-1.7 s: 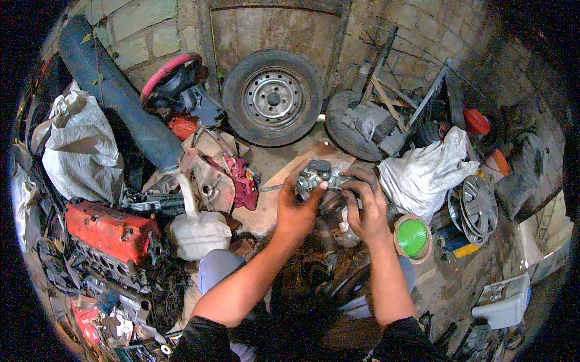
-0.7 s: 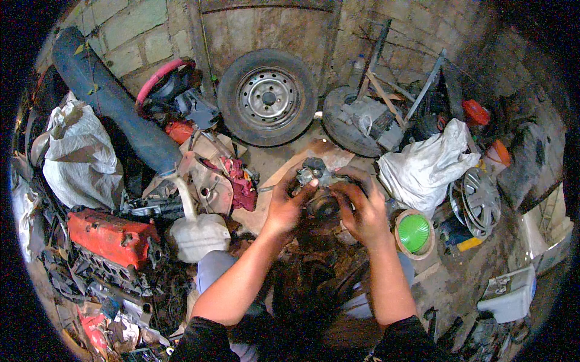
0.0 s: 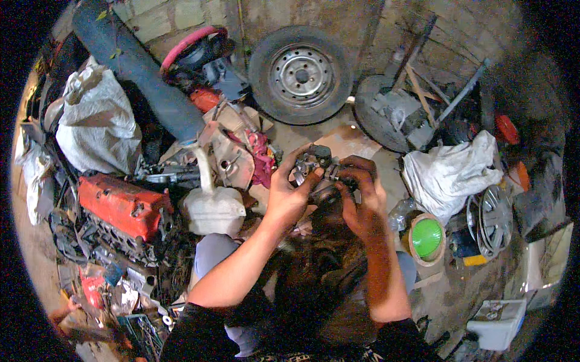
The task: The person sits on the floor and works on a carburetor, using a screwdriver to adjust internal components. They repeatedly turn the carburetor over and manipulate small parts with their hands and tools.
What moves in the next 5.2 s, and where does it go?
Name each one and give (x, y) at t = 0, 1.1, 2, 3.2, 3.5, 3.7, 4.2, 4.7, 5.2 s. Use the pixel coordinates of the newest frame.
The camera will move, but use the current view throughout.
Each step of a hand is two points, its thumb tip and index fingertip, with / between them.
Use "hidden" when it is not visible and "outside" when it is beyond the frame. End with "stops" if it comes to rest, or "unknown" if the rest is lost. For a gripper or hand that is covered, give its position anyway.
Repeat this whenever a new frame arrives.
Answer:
silver metal carburetor: (315, 169) (274, 157) (265, 164) outside outside outside outside outside hidden
left hand: (320, 170)/(310, 147) (276, 157)/(263, 137) (265, 162)/(254, 148) outside/(170, 352) outside outside outside outside unknown
right hand: (342, 184)/(341, 169) (294, 163)/(293, 152) (286, 171)/(286, 162) (246, 346)/(236, 355) (261, 359)/outside (264, 357)/outside outside outside unknown

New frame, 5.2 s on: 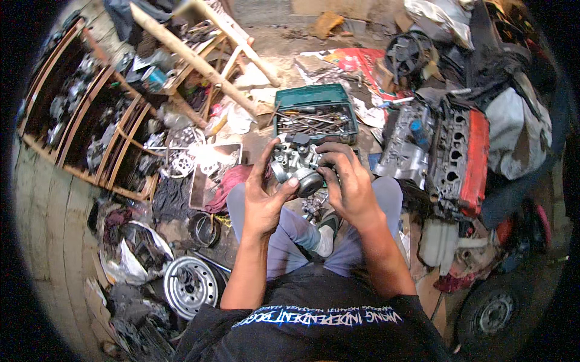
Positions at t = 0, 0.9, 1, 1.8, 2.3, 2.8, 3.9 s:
silver metal carburetor: (298, 166) (292, 215) (289, 216) (274, 161) (284, 164) (287, 159) (271, 166)
long screwdriver with yellow and black handle: hidden hidden hidden hidden hidden (333, 210) (321, 196)
left hand: (300, 181)/(276, 141) (299, 228)/(268, 193) (294, 230)/(264, 195) (268, 170)/(254, 146) (282, 171)/(270, 155) (283, 166)/(272, 150) (251, 159)/(268, 151)
right hand: (324, 171)/(323, 157) (319, 212)/(317, 201) (316, 214)/(312, 203) (328, 141)/(326, 138) (330, 216)/(333, 213) (327, 210)/(331, 209) (332, 189)/(327, 185)

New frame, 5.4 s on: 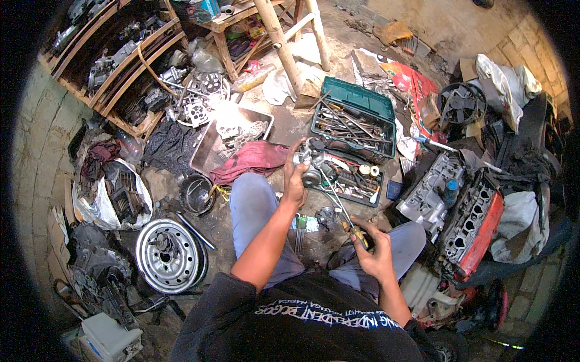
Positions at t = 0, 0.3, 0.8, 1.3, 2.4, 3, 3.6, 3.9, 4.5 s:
silver metal carburetor: (313, 164) (313, 163) (313, 163) (313, 162) (312, 160) (307, 158) (304, 156) (304, 157) (324, 172)
long screwdriver with yellow and black handle: (345, 214) (347, 215) (353, 216) (357, 212) (357, 208) (356, 206) stops
left hand: (306, 166)/(305, 140) (307, 166)/(304, 140) (313, 167)/(305, 140) (314, 169)/(305, 141) (313, 166)/(303, 142) (309, 166)/(296, 141) (303, 167)/(293, 141) (304, 167)/(293, 141) (318, 184)/(307, 150)
right hand: (354, 238)/(355, 220) (354, 239)/(355, 223) (359, 238)/(363, 225) (363, 235)/(369, 222) (370, 225)/(380, 218) (371, 226)/(383, 214) (369, 229)/(380, 217) (369, 229)/(383, 213) (355, 215)/(368, 198)

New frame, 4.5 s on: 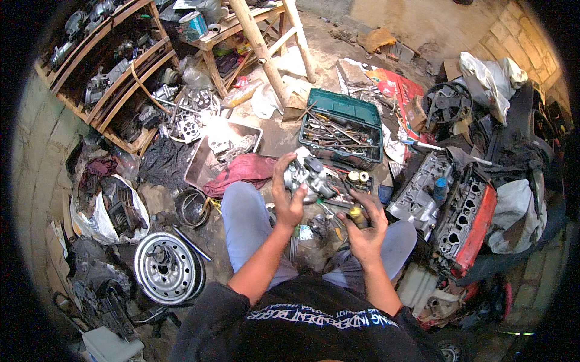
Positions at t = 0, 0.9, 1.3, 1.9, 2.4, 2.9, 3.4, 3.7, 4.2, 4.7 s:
silver metal carburetor: (309, 176) (322, 195) (334, 188) (352, 129) (313, 121) (294, 122) (292, 125) (295, 129) stops
long screwdriver with yellow and black handle: (341, 205) (345, 200) (354, 198) (373, 145) (373, 132) (358, 170) (355, 173) stops
left hand: (303, 188)/(291, 157) (327, 209)/(311, 172) (317, 182)/(320, 157) (334, 105)/(358, 109) (297, 107)/(315, 104) (274, 105)/(291, 101) (271, 108)/(289, 103) (275, 111)/(294, 106) (280, 111)/(299, 107) (278, 109)/(294, 103)
right hand: (341, 216)/(352, 198) (349, 225)/(354, 202) (356, 215)/(366, 197) (365, 154)/(382, 135) (384, 163)/(392, 147) (379, 197)/(382, 181) (376, 202)/(377, 184) (376, 203)/(376, 184) (376, 203)/(376, 183) (375, 202)/(371, 185)

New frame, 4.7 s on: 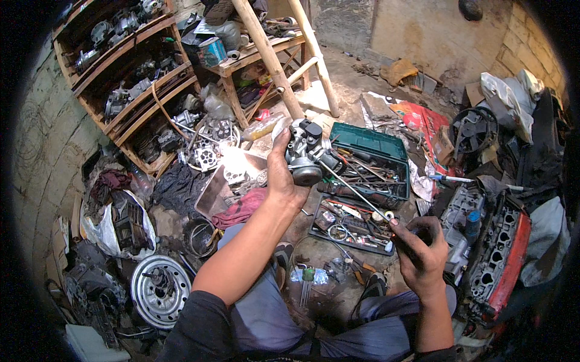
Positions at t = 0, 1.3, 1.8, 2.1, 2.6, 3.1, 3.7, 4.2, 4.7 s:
left hand: (284, 131)/(304, 125) (289, 126)/(301, 121) (286, 124)/(296, 119) (286, 124)/(298, 119) (289, 124)/(300, 119) (287, 125)/(296, 118) (295, 127)/(298, 117) (293, 128)/(300, 122) (299, 131)/(302, 120)
right hand: (399, 242)/(395, 221) (394, 235)/(409, 220) (396, 236)/(405, 226) (393, 234)/(405, 225) (397, 234)/(408, 222) (394, 234)/(404, 226) (392, 235)/(403, 224) (395, 232)/(401, 221) (388, 240)/(389, 233)

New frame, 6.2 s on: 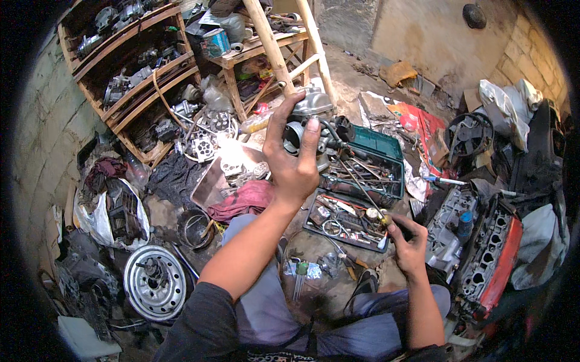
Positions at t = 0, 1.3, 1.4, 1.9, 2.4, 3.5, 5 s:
silver metal carburetor: (310, 125) (320, 158) (322, 158) (327, 159) (325, 159) (327, 156) (325, 161)
long screwdriver with yellow and black handle: (369, 198) (385, 201) (384, 205) (384, 205) (383, 204) (381, 213) (387, 204)
left hand: (314, 120)/(300, 94) (310, 134)/(328, 139) (310, 137)/(329, 139) (313, 134)/(328, 136) (312, 135)/(328, 136) (316, 130)/(322, 130) (310, 140)/(332, 142)
right hand: (388, 226)/(389, 217) (405, 242)/(402, 213) (405, 243)/(402, 216) (402, 247)/(401, 217) (401, 245)/(400, 216) (400, 249)/(398, 224) (406, 243)/(406, 213)

